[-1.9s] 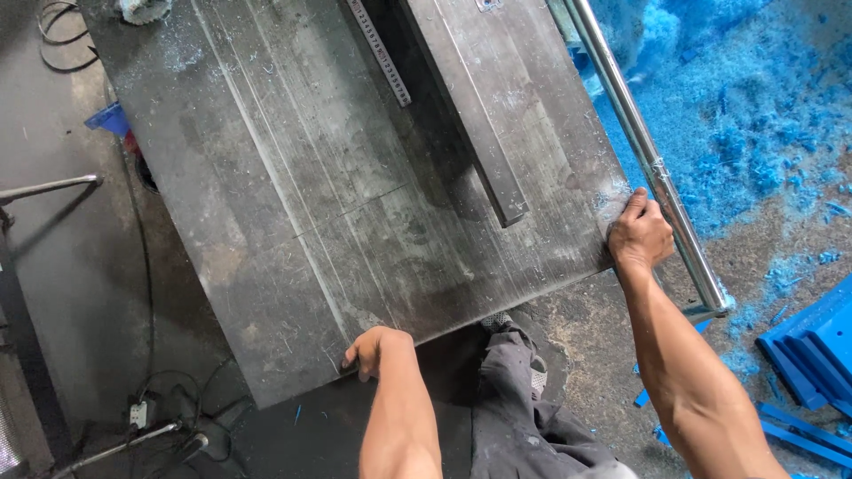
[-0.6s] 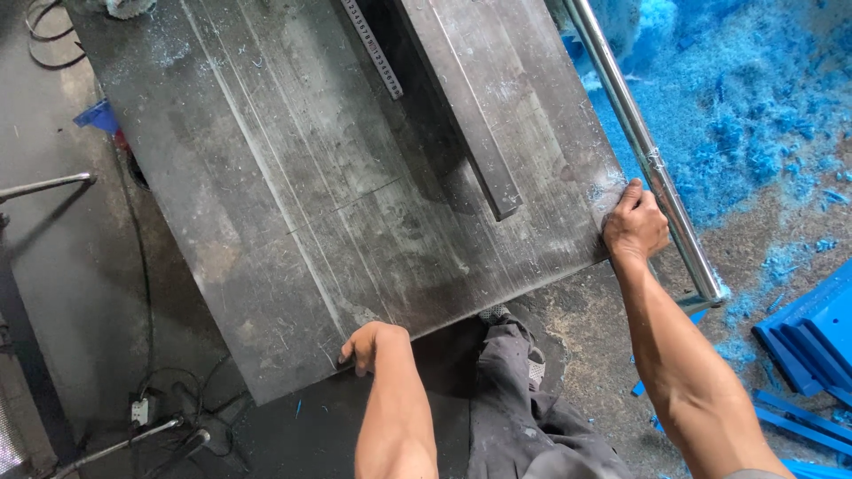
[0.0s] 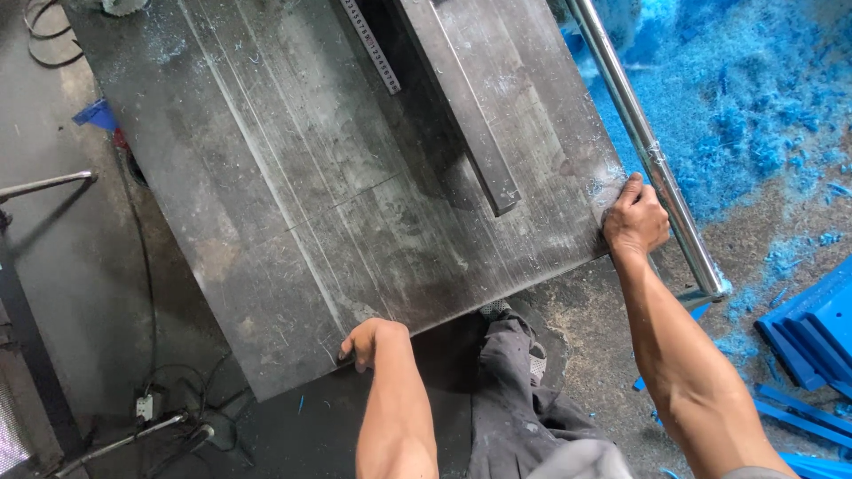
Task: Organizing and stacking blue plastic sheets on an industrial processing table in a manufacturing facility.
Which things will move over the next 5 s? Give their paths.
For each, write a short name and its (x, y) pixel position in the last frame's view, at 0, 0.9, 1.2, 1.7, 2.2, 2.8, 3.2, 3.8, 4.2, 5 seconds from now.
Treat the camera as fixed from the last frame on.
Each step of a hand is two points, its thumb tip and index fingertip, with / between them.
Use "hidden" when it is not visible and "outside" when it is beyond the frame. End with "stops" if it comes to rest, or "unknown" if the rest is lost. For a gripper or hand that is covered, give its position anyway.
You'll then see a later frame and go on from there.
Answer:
narrow blue plastic strip: hidden outside outside outside outside outside outside outside (478, 24) (556, 207)
left hand: (348, 353)/(363, 361) (345, 350)/(369, 348) (350, 348)/(376, 345) (348, 351)/(374, 345) (347, 350)/(374, 349) (349, 354)/(373, 355) (348, 355)/(372, 354) (349, 358)/(374, 361) (346, 356)/(367, 355) (358, 352)/(377, 353)
right hand: (637, 174)/(633, 195) (638, 174)/(635, 193) (642, 173)/(638, 191) (644, 173)/(639, 192) (646, 175)/(640, 193) (617, 146)/(623, 130) (464, 54)/(458, 26) (483, 93)/(474, 65) (508, 149)/(496, 119) (562, 310)/(595, 247)

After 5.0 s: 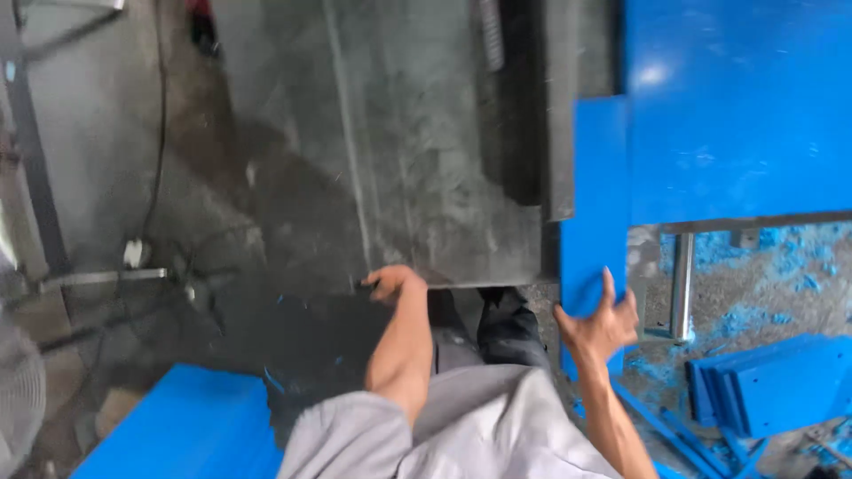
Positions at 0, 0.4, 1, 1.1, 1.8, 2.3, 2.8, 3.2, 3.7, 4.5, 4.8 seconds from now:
narrow blue plastic strip: (595, 236) (578, 375) (318, 315) (301, 318) (329, 298) (313, 303) (302, 327) (320, 326) (342, 349) outside outside
left hand: (364, 283)/(379, 288) (380, 276)/(389, 275) (254, 284)/(243, 281) (278, 259)/(254, 250) (302, 242)/(267, 228) (277, 251)/(262, 242) (282, 275)/(275, 271) (279, 267)/(277, 275) (289, 269)/(271, 260) unknown
right hand: (556, 312)/(606, 273) (586, 469)/(636, 428) (446, 308)/(405, 259) (441, 275)/(401, 254) (481, 295)/(458, 245) (467, 295)/(442, 245) (468, 297)/(438, 249) (454, 272)/(501, 251) (484, 294)/(505, 278) (498, 366)/(500, 363) (510, 349)/(515, 344)

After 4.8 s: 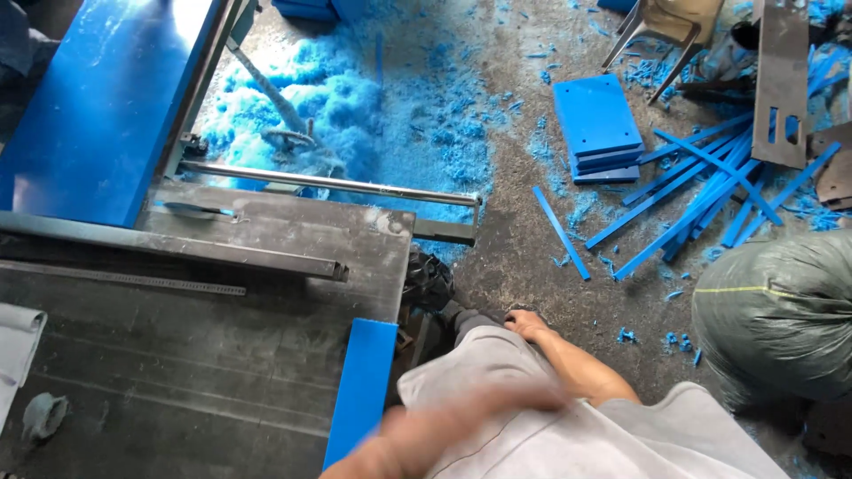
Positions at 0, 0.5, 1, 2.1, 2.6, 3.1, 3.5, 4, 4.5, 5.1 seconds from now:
narrow blue plastic strip: (358, 406) (349, 419) (361, 414) (371, 438) stops
left hand: (387, 398)/(409, 320) (336, 385)/(320, 385) (344, 380)/(326, 397) unknown
right hand: (504, 323)/(505, 318) (495, 284)/(497, 280) (399, 189)/(397, 180) (384, 187)/(396, 191) (379, 199)/(393, 206) stops

